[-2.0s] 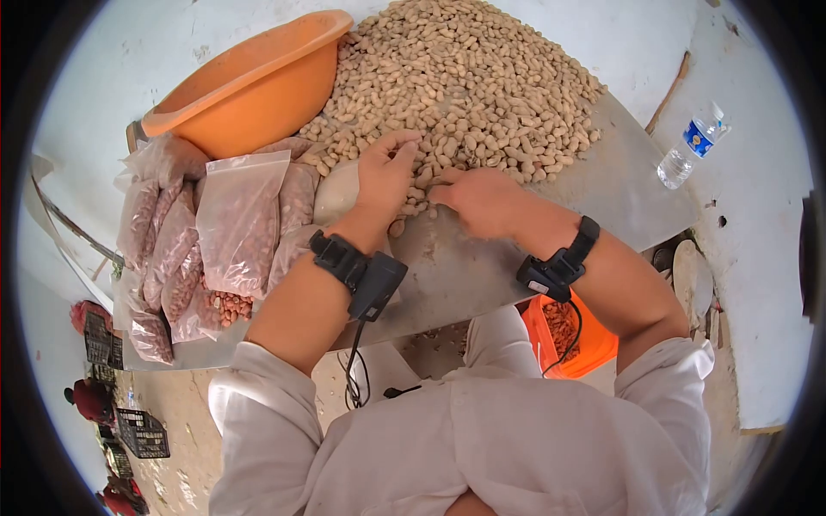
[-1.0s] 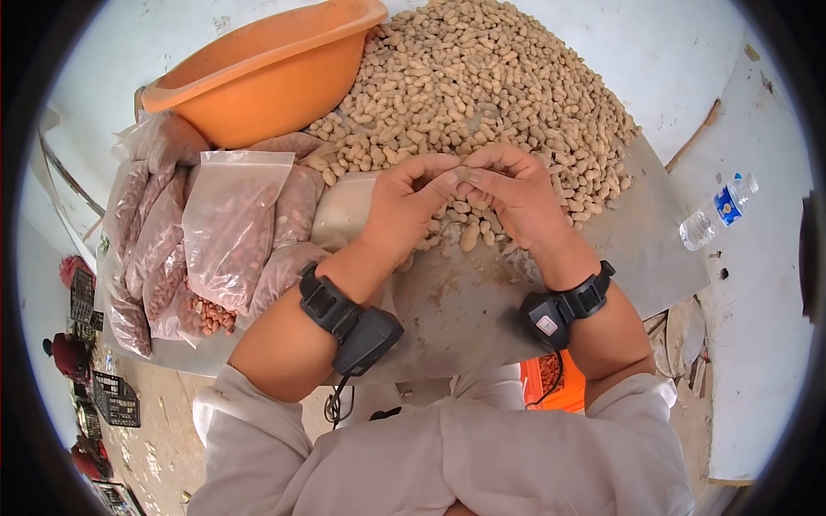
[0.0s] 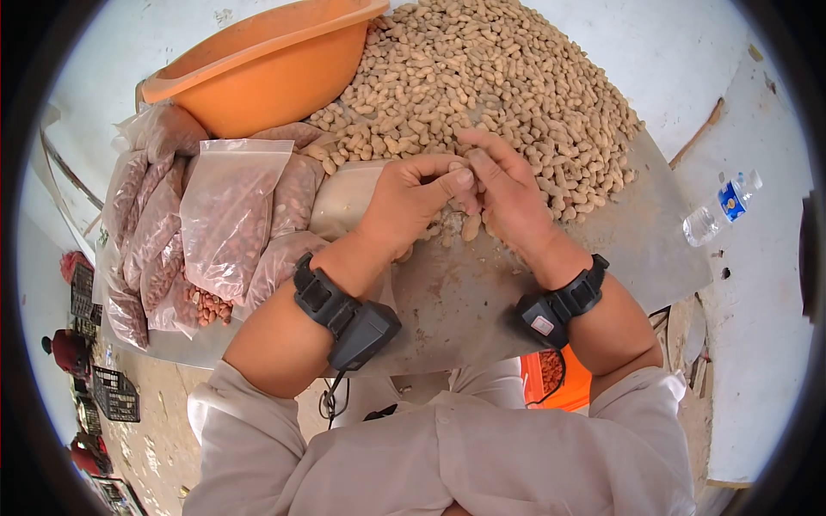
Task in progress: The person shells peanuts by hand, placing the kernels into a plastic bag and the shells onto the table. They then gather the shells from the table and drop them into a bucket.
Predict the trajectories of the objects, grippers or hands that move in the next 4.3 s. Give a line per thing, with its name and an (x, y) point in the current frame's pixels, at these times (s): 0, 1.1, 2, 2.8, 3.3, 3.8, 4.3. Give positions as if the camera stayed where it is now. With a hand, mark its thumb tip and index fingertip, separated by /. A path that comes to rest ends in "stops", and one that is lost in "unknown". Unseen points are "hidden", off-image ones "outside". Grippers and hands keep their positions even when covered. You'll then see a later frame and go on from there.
peanut pod: (458, 168) hidden (468, 162) (482, 165) (465, 167) (553, 199) (608, 361)
left hand: (471, 176)/(476, 180) (451, 148)/(465, 161) (469, 167)/(476, 173) (469, 180)/(479, 157) (469, 178)/(472, 153) (447, 147)/(456, 128) (429, 141)/(447, 131)
right hand: (477, 155)/(461, 142) (465, 166)/(447, 150) (481, 159)/(451, 159) (491, 153)/(475, 170) (484, 151)/(469, 170) (572, 189)/(546, 206) (627, 367)/(632, 366)

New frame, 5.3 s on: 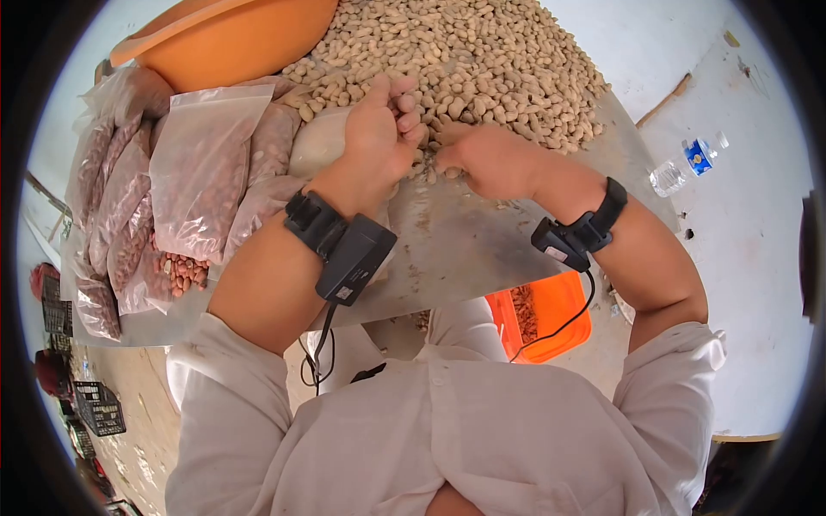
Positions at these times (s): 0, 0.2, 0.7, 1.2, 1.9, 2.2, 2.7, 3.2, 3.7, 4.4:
peanut pod: hidden (448, 150) (436, 71) (443, 85) (453, 99) (452, 97) (453, 92) (449, 84) (430, 100) (542, 96)
left hand: (380, 77)/(411, 84) (385, 76)/(409, 81) (426, 76)/(432, 67) (449, 92)/(457, 99) (448, 85)/(457, 99) (458, 95)/(459, 107) (438, 87)/(448, 103) (426, 84)/(444, 91) (412, 91)/(433, 93) (414, 80)/(426, 78)
right hand: (467, 170)/(452, 164) (459, 148)/(447, 141) (454, 72)/(447, 62) (459, 88)/(447, 94) (452, 116)/(430, 94) (453, 116)/(433, 86) (450, 109)/(438, 76) (450, 99)/(441, 74) (443, 112)/(430, 90) (565, 98)/(549, 79)

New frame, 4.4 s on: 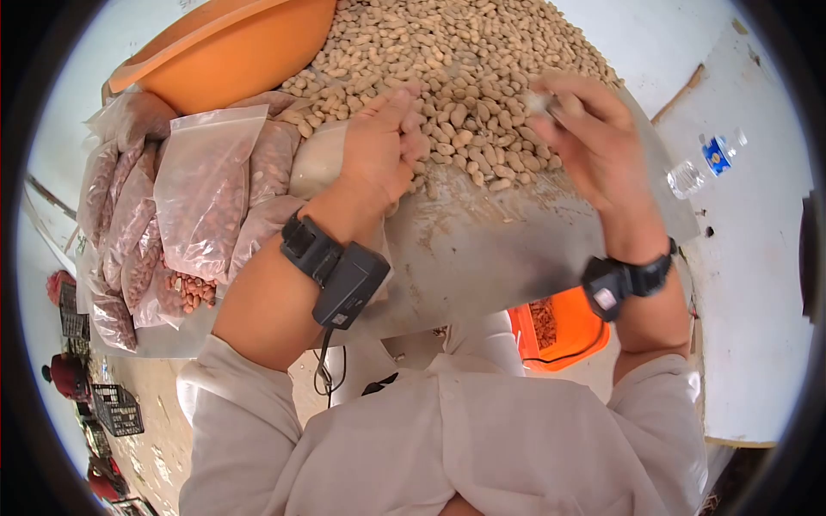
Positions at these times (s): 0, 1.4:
right hand: (565, 103)/(547, 82) (476, 139)/(457, 127)

